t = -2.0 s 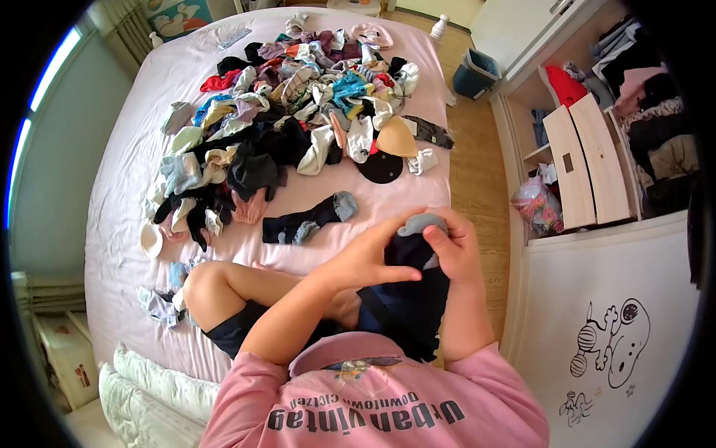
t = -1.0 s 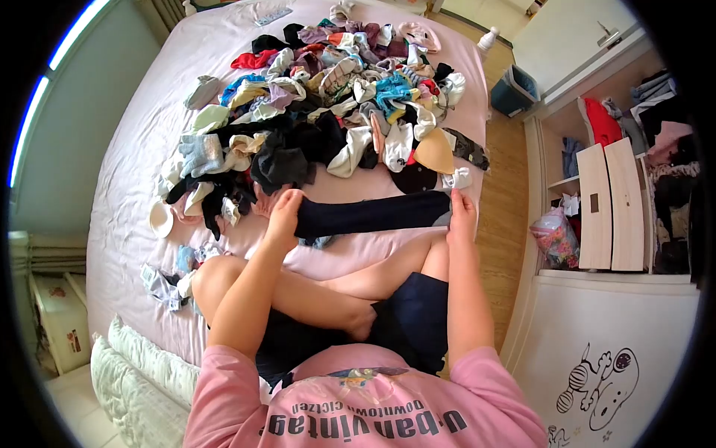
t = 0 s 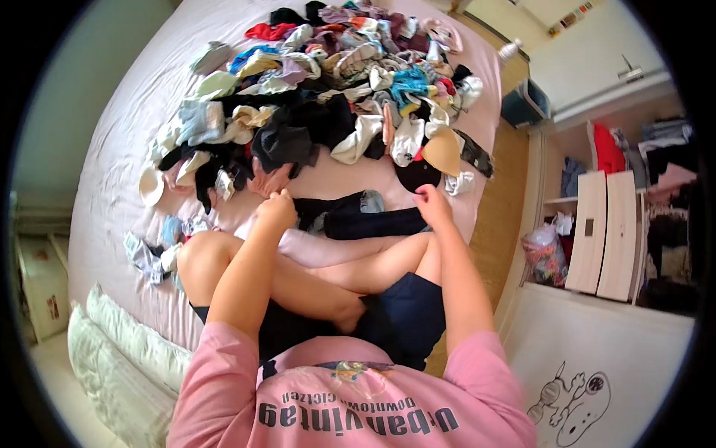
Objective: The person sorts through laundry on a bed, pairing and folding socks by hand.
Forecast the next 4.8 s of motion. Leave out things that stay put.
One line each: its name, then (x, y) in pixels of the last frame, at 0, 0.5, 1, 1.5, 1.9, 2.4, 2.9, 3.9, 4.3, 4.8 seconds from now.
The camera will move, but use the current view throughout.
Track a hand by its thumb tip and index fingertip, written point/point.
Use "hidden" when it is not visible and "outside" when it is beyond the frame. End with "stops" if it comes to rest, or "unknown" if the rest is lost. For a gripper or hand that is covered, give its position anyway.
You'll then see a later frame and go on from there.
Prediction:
navy sock with grey toe: (331, 209) (358, 193) (450, 296) (498, 430) (497, 417) outside (446, 426) outside (418, 441) outside
left hand: (291, 212)/(282, 197) (298, 182)/(291, 176) (345, 218)/(352, 212) (392, 248)/(390, 248) (417, 233)/(413, 226) (379, 229)/(384, 195) (378, 258)/(383, 228) (372, 251)/(368, 199) (360, 244)/(360, 206) (356, 247)/(363, 223)
right hand: (413, 199)/(420, 193) (406, 181)/(413, 170) (440, 203)/(445, 201) (392, 250)/(404, 240) (435, 249)/(449, 226) (401, 259)/(415, 210) (391, 247)/(409, 218) (374, 244)/(394, 222) (368, 243)/(387, 209) (366, 264)/(376, 226)

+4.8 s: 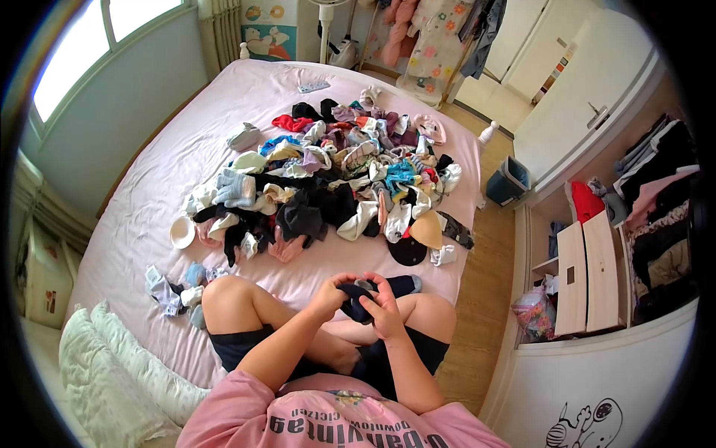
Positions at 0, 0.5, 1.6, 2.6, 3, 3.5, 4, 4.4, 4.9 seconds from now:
navy sock with grey toe: (357, 301) (367, 300) (405, 287) (439, 295) (375, 281) (342, 260) (347, 248) (358, 267) (321, 265)
left hand: (353, 295)/(359, 278) (357, 298)/(370, 288) (379, 280)/(388, 284) (400, 265)/(401, 268) (367, 266)/(371, 269) (329, 241)/(341, 238) (282, 227)/(283, 227) (330, 260)/(327, 241) (310, 250)/(316, 252)
right hand: (360, 300)/(368, 275) (371, 277)/(382, 265) (453, 282)/(455, 281) (527, 303)/(519, 307) (527, 306)/(518, 312) (378, 294)/(374, 266) (418, 260)/(419, 256) (372, 243)/(371, 237) (335, 258)/(343, 234)

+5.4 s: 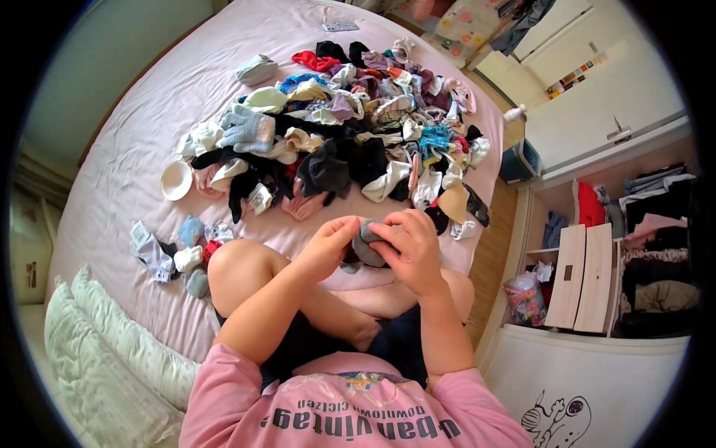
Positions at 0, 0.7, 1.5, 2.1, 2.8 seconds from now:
navy sock with grey toe: (365, 245) (391, 250) (411, 214) (389, 226) (368, 228)
left hand: (361, 226)/(371, 225) (379, 253)/(385, 248) (363, 234)/(363, 208) (353, 220)/(343, 217) (324, 221)/(312, 218)
right hand: (382, 243)/(379, 229) (411, 227)/(411, 214) (473, 231)/(475, 220) (430, 221)/(431, 222) (411, 228)/(416, 231)

